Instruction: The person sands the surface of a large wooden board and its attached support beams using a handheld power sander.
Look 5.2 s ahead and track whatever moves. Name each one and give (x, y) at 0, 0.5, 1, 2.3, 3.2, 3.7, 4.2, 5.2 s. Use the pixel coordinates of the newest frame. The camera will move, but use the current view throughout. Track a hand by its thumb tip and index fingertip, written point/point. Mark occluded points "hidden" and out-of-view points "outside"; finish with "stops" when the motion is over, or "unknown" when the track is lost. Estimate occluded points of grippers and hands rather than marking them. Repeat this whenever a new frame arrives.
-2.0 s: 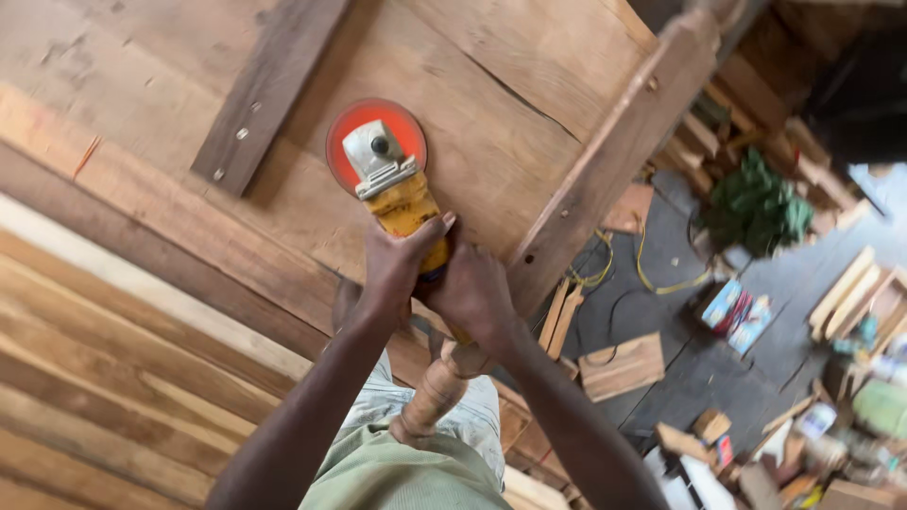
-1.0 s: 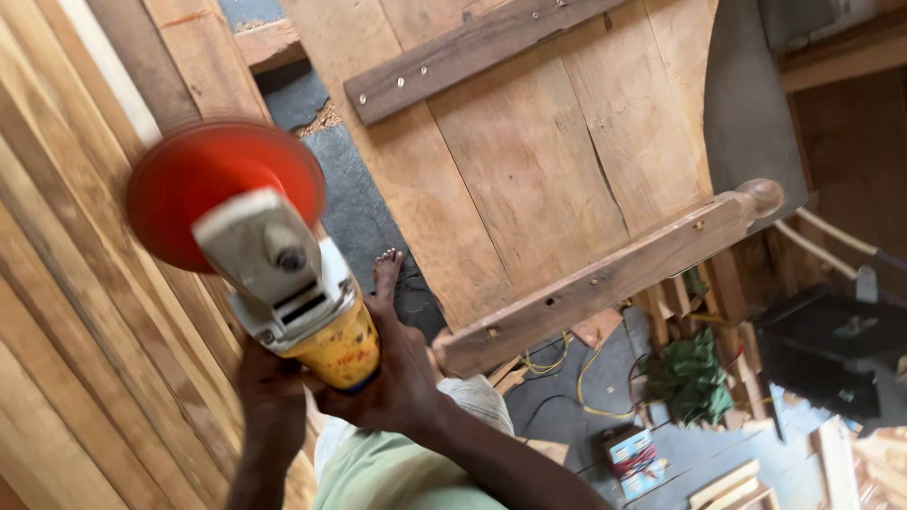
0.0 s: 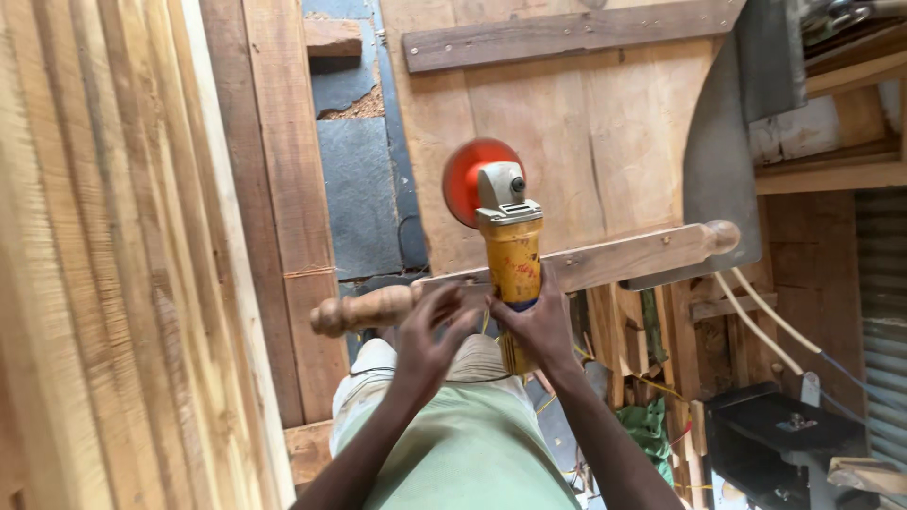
yellow power sander with red disc: (510, 237) (560, 216) (563, 135) (638, 127) (643, 139) (513, 153) (591, 141) (527, 130)
left hand: (471, 319)/(458, 292) (603, 235)/(578, 236) (594, 156)/(567, 155) (672, 147)/(647, 144) (673, 162)/(640, 157) (554, 164)/(534, 162) (629, 160)/(613, 160) (566, 143)/(551, 150)
right hand: (487, 298)/(516, 271) (567, 265)/(590, 244) (552, 194)/(572, 178) (628, 174)/(645, 163) (632, 187)/(648, 177) (526, 203)/(541, 185) (589, 198)/(610, 177) (540, 185)/(556, 156)

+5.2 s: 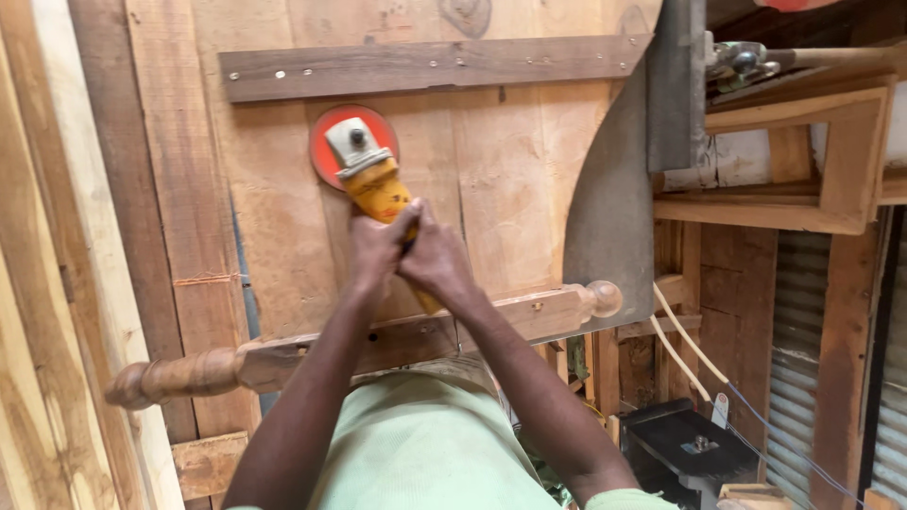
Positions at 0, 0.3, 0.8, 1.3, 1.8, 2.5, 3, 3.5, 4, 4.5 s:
yellow power sander with red disc: (376, 186) (510, 167) (507, 168) (300, 197) (573, 168) (508, 173) (633, 158) (483, 186) (342, 259) (414, 226)
left hand: (417, 205)/(408, 208) (547, 195)/(533, 194) (544, 194)/(530, 192) (355, 209)/(344, 207) (598, 200)/(582, 187) (551, 195)/(534, 192) (664, 189)/(619, 177) (522, 211)/(510, 208) (383, 260)/(388, 278) (444, 249)/(417, 234)
right hand: (389, 250)/(415, 214) (507, 226)/(531, 203) (505, 228)/(526, 206) (336, 257)/(356, 217) (553, 221)/(574, 207) (525, 231)/(545, 200) (622, 207)/(638, 192) (493, 244)/(511, 215) (382, 312)/(393, 257) (406, 285)/(444, 250)

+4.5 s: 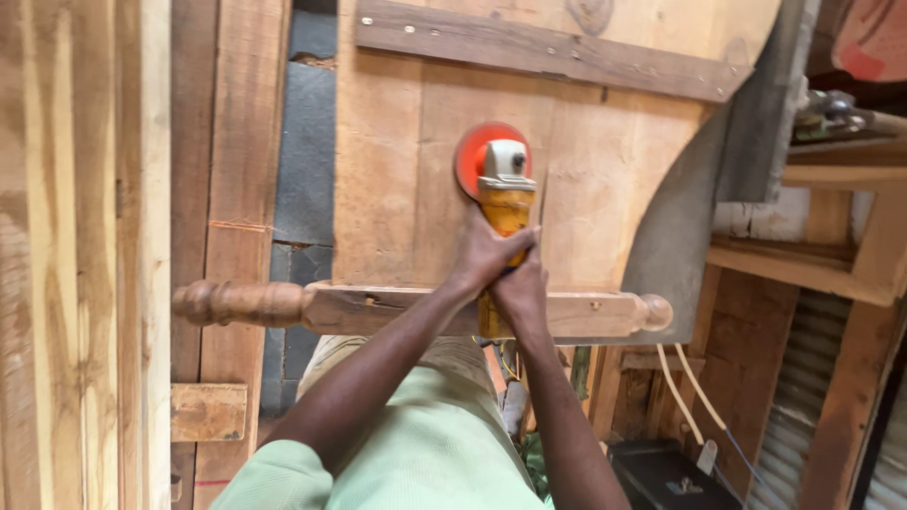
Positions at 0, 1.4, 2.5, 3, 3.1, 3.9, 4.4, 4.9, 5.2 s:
yellow power sander with red disc: (505, 203) (391, 282) (439, 286) (420, 224) (437, 201) (405, 156) (378, 219) (467, 159) (553, 188)
left hand: (535, 229)/(504, 211) (435, 290)/(431, 299) (477, 299)/(469, 310) (459, 234)/(443, 238) (476, 216)/(462, 227) (444, 162)/(416, 168) (422, 216)/(395, 216) (508, 177)/(493, 187) (576, 214)/(542, 195)
right hand: (484, 258)/(523, 233) (420, 336)/(439, 288) (457, 340)/(477, 296) (437, 279)/(452, 240) (445, 264)/(463, 225) (430, 217)/(440, 171) (417, 268)/(423, 220) (471, 217)/(499, 179) (524, 233)/(558, 217)

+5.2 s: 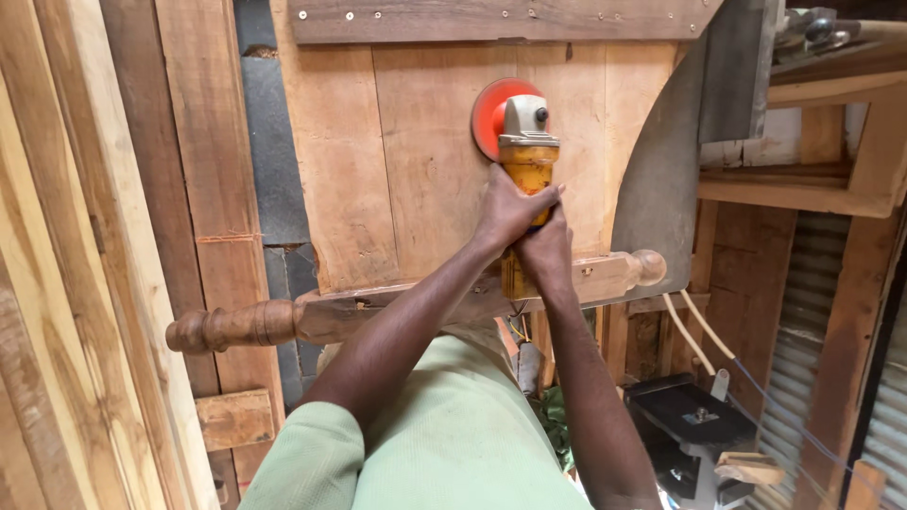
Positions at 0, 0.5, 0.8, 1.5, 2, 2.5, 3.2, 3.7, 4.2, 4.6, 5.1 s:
yellow power sander with red disc: (526, 163) (387, 215) (488, 244) (501, 257) (445, 268) (573, 238) (460, 215) (549, 182) (377, 180) (559, 152) (455, 131)
left hand: (553, 186)/(517, 170) (431, 227)/(426, 236) (528, 263)/(508, 254) (541, 281)/(509, 269) (487, 280)/(474, 282) (602, 263)/(565, 248) (501, 233)/(487, 231) (583, 206)/(559, 202) (426, 187)/(407, 182) (595, 176)/(572, 173) (491, 155)/(475, 157)
right hand: (502, 215)/(536, 191) (418, 275)/(433, 227) (491, 304)/(518, 265) (502, 313)/(519, 297) (476, 322)/(488, 280) (554, 293)/(576, 270) (480, 275)/(496, 235) (530, 239)/(557, 214) (410, 238)/(425, 190) (545, 209)/(571, 185) (450, 199)/(480, 170)

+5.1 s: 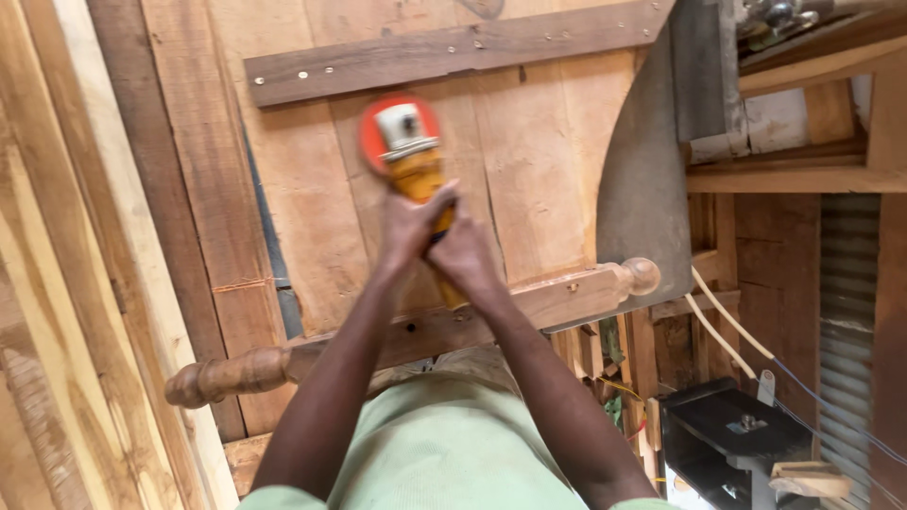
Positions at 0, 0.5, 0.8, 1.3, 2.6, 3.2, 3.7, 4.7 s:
yellow power sander with red disc: (415, 169) (405, 171) (540, 154) (424, 199) (405, 269) (517, 276) (766, 324) (819, 351)
left hand: (451, 187)/(439, 190) (445, 183)/(433, 182) (578, 176)/(566, 179) (464, 212)/(453, 212) (446, 282)/(435, 278) (561, 299)/(533, 290) (535, 280)/(543, 230) (371, 181)/(322, 147)
right hand: (419, 234)/(448, 202) (422, 236)/(447, 189) (533, 217)/(559, 188) (434, 261)/(460, 219) (431, 327)/(448, 278) (521, 328)/(538, 311) (698, 363)/(723, 333) (730, 394)/(745, 351)

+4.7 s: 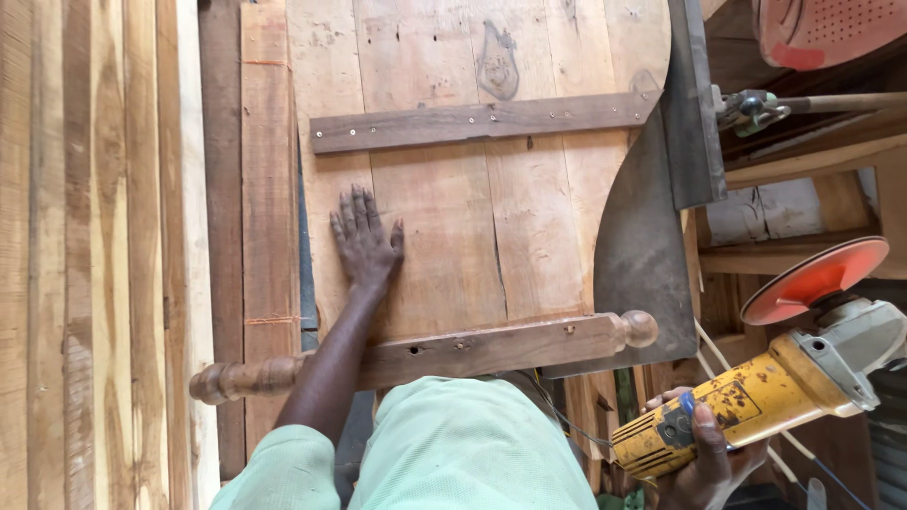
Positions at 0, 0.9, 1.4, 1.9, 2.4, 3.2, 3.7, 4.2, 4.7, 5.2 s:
yellow power sander with red disc: (782, 375) (882, 428) (849, 393) (747, 324) (397, 243) (504, 202) (525, 200) (366, 232) (582, 221) (481, 230)
left hand: (398, 219)/(361, 188) (608, 239)/(609, 191) (507, 215)/(499, 171) (412, 285)/(392, 252) (432, 250)/(418, 249) (537, 216)/(528, 219) (552, 217)/(543, 221) (402, 238)/(394, 239) (610, 244)/(600, 243) (514, 243)/(507, 247)
right hand: (698, 412)/(719, 379) (774, 444)/(823, 420) (753, 417)/(779, 385) (656, 368)/(693, 335) (415, 298)/(438, 255) (501, 253)/(532, 224) (514, 252)/(539, 233) (389, 283)/(405, 245) (567, 274)/(597, 255) (477, 283)/(508, 254)

